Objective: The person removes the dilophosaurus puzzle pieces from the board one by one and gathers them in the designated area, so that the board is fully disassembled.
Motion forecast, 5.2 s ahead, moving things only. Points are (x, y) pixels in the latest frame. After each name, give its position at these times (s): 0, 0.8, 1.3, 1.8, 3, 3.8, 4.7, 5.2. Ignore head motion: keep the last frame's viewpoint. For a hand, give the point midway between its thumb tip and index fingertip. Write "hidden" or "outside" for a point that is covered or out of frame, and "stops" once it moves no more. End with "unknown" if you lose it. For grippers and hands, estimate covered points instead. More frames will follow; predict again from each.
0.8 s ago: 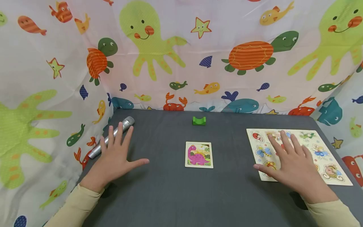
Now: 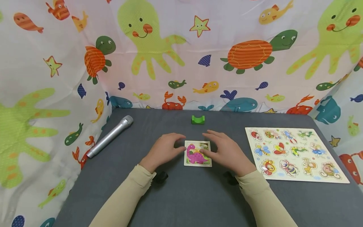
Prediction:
right hand: (203, 143) (197, 149) stops

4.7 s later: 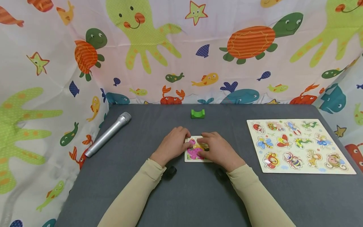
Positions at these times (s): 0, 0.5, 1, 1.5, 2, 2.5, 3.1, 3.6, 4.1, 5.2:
cream corner puzzle piece with pink dinosaur head: (192, 142) (190, 139) (152, 135) (149, 139) stops
mostly cream edge puzzle piece: hidden hidden hidden hidden hidden (198, 141) (198, 141) (198, 141) (197, 141) (188, 138)
left hand: (192, 142) (189, 136) (153, 133) (150, 136) (154, 135) (193, 142) (195, 143) (195, 141) (195, 140) (187, 134)

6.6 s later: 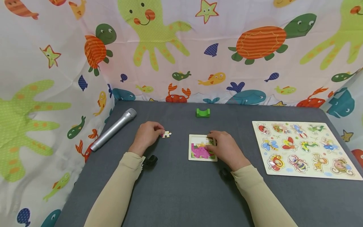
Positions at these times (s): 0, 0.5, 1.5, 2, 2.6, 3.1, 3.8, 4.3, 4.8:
cream and green corner puzzle piece: (209, 141) (209, 141) (210, 141) (210, 140) (205, 137) (178, 131) (179, 134) hidden hidden
left hand: (166, 131) (194, 138) (209, 142) (209, 141) (203, 137) (178, 132) (179, 134) (191, 138) (197, 146)

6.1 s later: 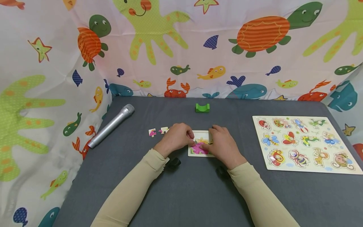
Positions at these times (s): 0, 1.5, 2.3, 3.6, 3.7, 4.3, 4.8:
pink and green edge puzzle piece: (195, 143) (178, 143) (152, 145) stops
left hand: (196, 142) (179, 141) (153, 143) (204, 140) (204, 141) (204, 140) (203, 138)

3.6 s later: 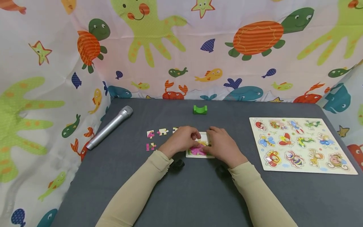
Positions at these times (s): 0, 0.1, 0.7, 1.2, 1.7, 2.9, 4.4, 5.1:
pink and yellow cross-shaped puzzle piece: (200, 144) (200, 144) (201, 144) (200, 144) (200, 143) (162, 144) hidden (161, 145)
left hand: (201, 141) (202, 142) (201, 141) (200, 139) (200, 138) (163, 138) (182, 136) (207, 144)

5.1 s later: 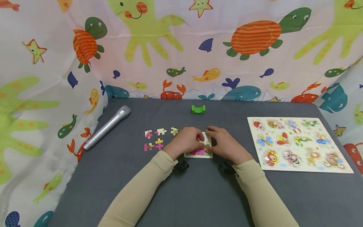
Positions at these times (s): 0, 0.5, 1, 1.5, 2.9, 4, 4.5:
green and yellow edge puzzle piece: (206, 146) (206, 143) (206, 142) (205, 144) (172, 141) hidden hidden
left hand: (206, 143) (206, 144) (206, 142) (206, 140) (173, 137) (183, 140) (192, 149)

